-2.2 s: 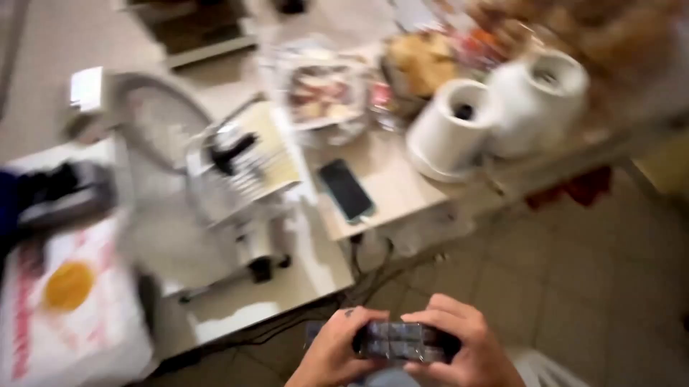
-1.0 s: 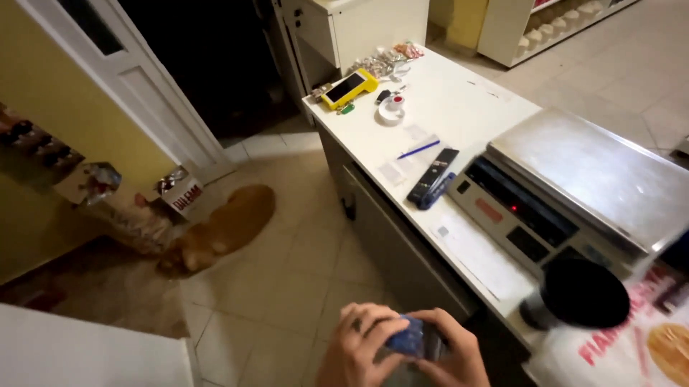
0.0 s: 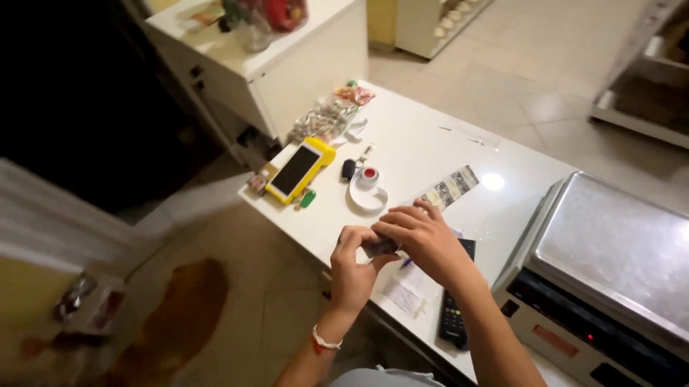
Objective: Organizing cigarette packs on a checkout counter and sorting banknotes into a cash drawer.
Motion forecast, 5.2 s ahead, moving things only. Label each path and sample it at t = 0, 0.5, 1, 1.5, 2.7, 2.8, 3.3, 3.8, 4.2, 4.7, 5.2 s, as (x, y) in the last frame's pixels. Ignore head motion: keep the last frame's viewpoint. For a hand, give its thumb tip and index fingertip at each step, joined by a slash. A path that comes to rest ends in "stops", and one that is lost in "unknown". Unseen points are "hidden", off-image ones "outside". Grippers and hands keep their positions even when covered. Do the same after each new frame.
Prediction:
plastic-wrapped carton of blue cigarette packs: (431, 202) (414, 189) (349, 191) (377, 174) (380, 190) (379, 192) (363, 193) (367, 200) (360, 206) (357, 204) (383, 208)
left hand: (399, 253)/(375, 243) (363, 225)/(354, 218) (344, 197)/(333, 187) (362, 166)/(354, 155) (374, 162)/(370, 165) (374, 168)/(370, 169) (362, 166)/(356, 176) (372, 173)/(371, 172) (365, 185)/(367, 180) (364, 182)/(360, 181) (394, 177)/(391, 171)
right hand: (396, 245)/(375, 226) (373, 235)/(357, 211) (346, 206)/(349, 176) (370, 190)/(390, 160) (363, 198)/(392, 195) (360, 201)/(390, 199) (335, 209)/(370, 190) (334, 223)/(388, 165) (325, 221)/(384, 172) (322, 220)/(379, 171) (387, 178)/(394, 177)

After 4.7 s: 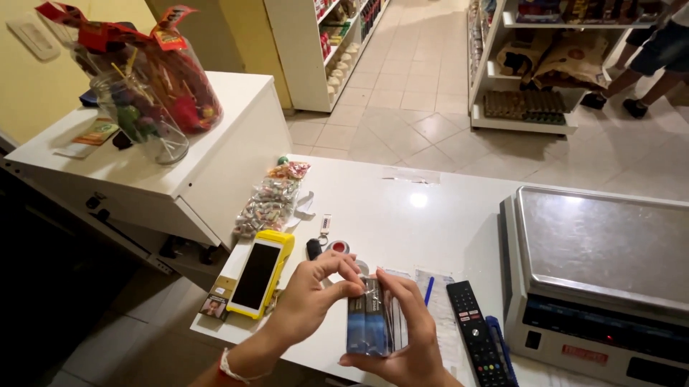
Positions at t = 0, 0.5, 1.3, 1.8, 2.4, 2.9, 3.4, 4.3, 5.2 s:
plastic-wrapped carton of blue cigarette packs: (371, 318) (400, 310) (391, 301) (397, 299) (399, 317) (411, 309) (413, 306) (418, 303) (426, 295)
left hand: (364, 287)/(360, 288) (397, 270)/(388, 262) (399, 257)/(398, 241) (399, 293)/(407, 229) (405, 308)/(431, 240) (422, 292)/(410, 242) (396, 279)/(412, 255) (417, 282)/(422, 268) (404, 315)/(423, 307)
right hand: (342, 360)/(382, 272) (394, 276)/(397, 269) (404, 259)/(403, 266) (416, 247)/(414, 256) (414, 257)/(411, 267) (414, 349)/(405, 241) (444, 335)/(406, 255) (422, 295)/(431, 272) (449, 322)/(421, 277)

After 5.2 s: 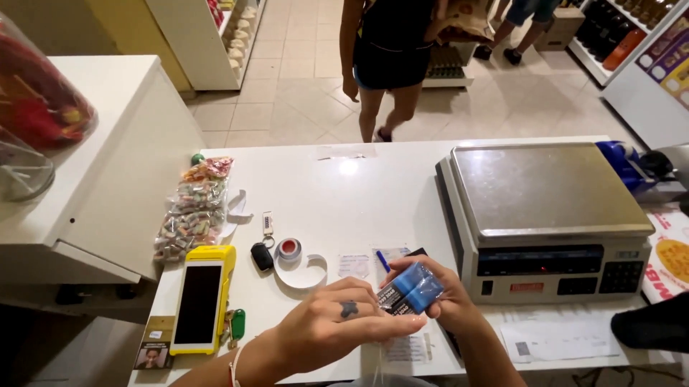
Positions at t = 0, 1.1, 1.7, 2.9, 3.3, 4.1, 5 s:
plastic-wrapped carton of blue cigarette packs: (409, 292) (455, 313) (436, 342) (429, 317) (414, 307) (412, 325) (385, 297)
pair of blue cigarette packs: hidden hidden hidden (448, 305) (433, 292) (436, 288) (502, 236)
left hand: (395, 325)/(417, 314) (386, 290)/(387, 280) (344, 276)/(364, 275) (406, 272)/(397, 300) (396, 266)/(398, 286) (385, 323)/(388, 285) (375, 330)/(360, 306)
right hand: (437, 314)/(393, 267) (452, 361)/(435, 269) (434, 368)/(409, 305) (441, 329)/(443, 276) (421, 319)/(425, 266) (424, 317)/(430, 254) (508, 256)/(474, 195)

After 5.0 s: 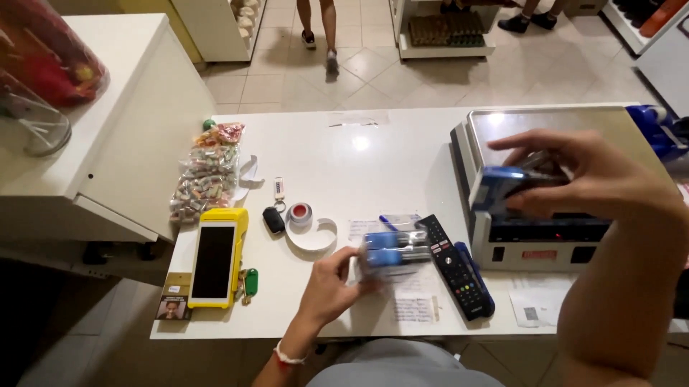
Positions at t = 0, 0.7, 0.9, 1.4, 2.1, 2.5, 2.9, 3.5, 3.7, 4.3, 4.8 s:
plastic-wrapped carton of blue cigarette packs: (394, 254) (382, 256) (372, 246) (366, 255) (375, 264) (366, 267) (367, 268) (363, 271) (369, 273) (368, 273) (375, 280)
pair of blue cigarette packs: (515, 189) (388, 172) stops
left hand: (384, 283)/(369, 262) (373, 281)/(361, 256) (379, 274)/(364, 253) (376, 280)/(359, 259) (379, 290)/(361, 269) (378, 288)/(361, 267) (381, 288)/(361, 272) (375, 284)/(359, 275) (383, 285)/(356, 284) (343, 288)/(349, 250) (359, 243)/(361, 256)
right hand: (519, 209)/(488, 149) (387, 153)/(398, 141) (384, 242)/(382, 238) (367, 254)/(356, 233) (381, 282)/(351, 251) (361, 304)/(351, 269) (372, 268)/(381, 264) (380, 271)/(339, 260) (366, 290)/(331, 279) (374, 287)/(336, 244) (377, 292)/(359, 248)

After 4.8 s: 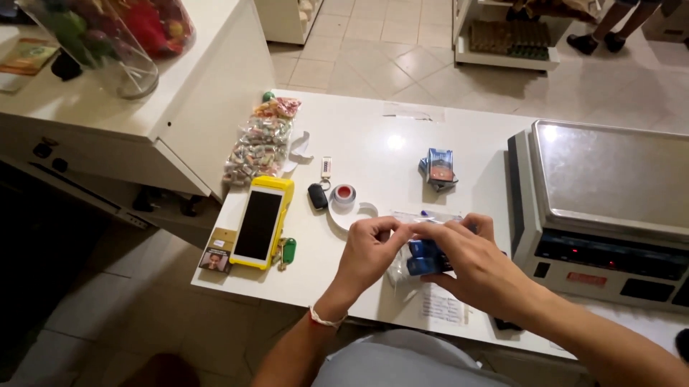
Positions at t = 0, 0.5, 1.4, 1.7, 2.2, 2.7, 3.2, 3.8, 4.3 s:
plastic-wrapped carton of blue cigarette packs: (422, 267) (424, 269) (424, 262) (424, 262) (424, 262) (436, 270) (447, 270) (459, 260) (470, 253)
pair of blue cigarette packs: (428, 257) (431, 258) (472, 145) (442, 152) stops
left hand: (414, 227)/(413, 241) (419, 228)/(410, 247) (404, 248)/(388, 251) (371, 242)/(364, 257) (394, 277)/(392, 276) (452, 284)/(446, 265) (456, 274)/(452, 250) (476, 315)/(435, 249) (474, 273)/(435, 227)
right hand: (421, 279)/(413, 232) (423, 280)/(413, 232) (476, 137)/(484, 129) (435, 144)/(456, 143) (486, 256)/(490, 227) (462, 266)/(473, 231) (476, 250)/(484, 222) (471, 240)/(466, 252) (467, 217)/(455, 219)

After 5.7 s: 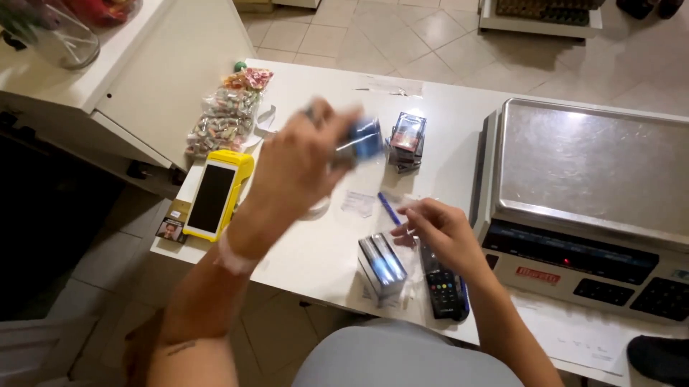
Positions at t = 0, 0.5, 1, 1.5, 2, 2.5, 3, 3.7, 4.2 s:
clear plastic wrapper: (407, 228) (374, 234) (372, 231) (415, 232) (415, 232) (407, 221) (429, 259) (413, 269) (418, 257)
left hand: (343, 168)/(357, 121) (369, 131)/(351, 133) (319, 218)/(315, 203) (395, 262)/(398, 262) (396, 289)/(401, 285) (384, 285)/(395, 284) (383, 281)/(397, 253) (388, 289)/(404, 257) (380, 261)/(397, 244)
right hand: (406, 216)/(395, 214) (407, 231)/(393, 228) (404, 218)/(393, 219) (396, 262)/(438, 209) (385, 249)/(408, 201) (378, 216)/(378, 211) (439, 251)/(425, 229) (391, 286)/(389, 256) (388, 268)/(398, 264)

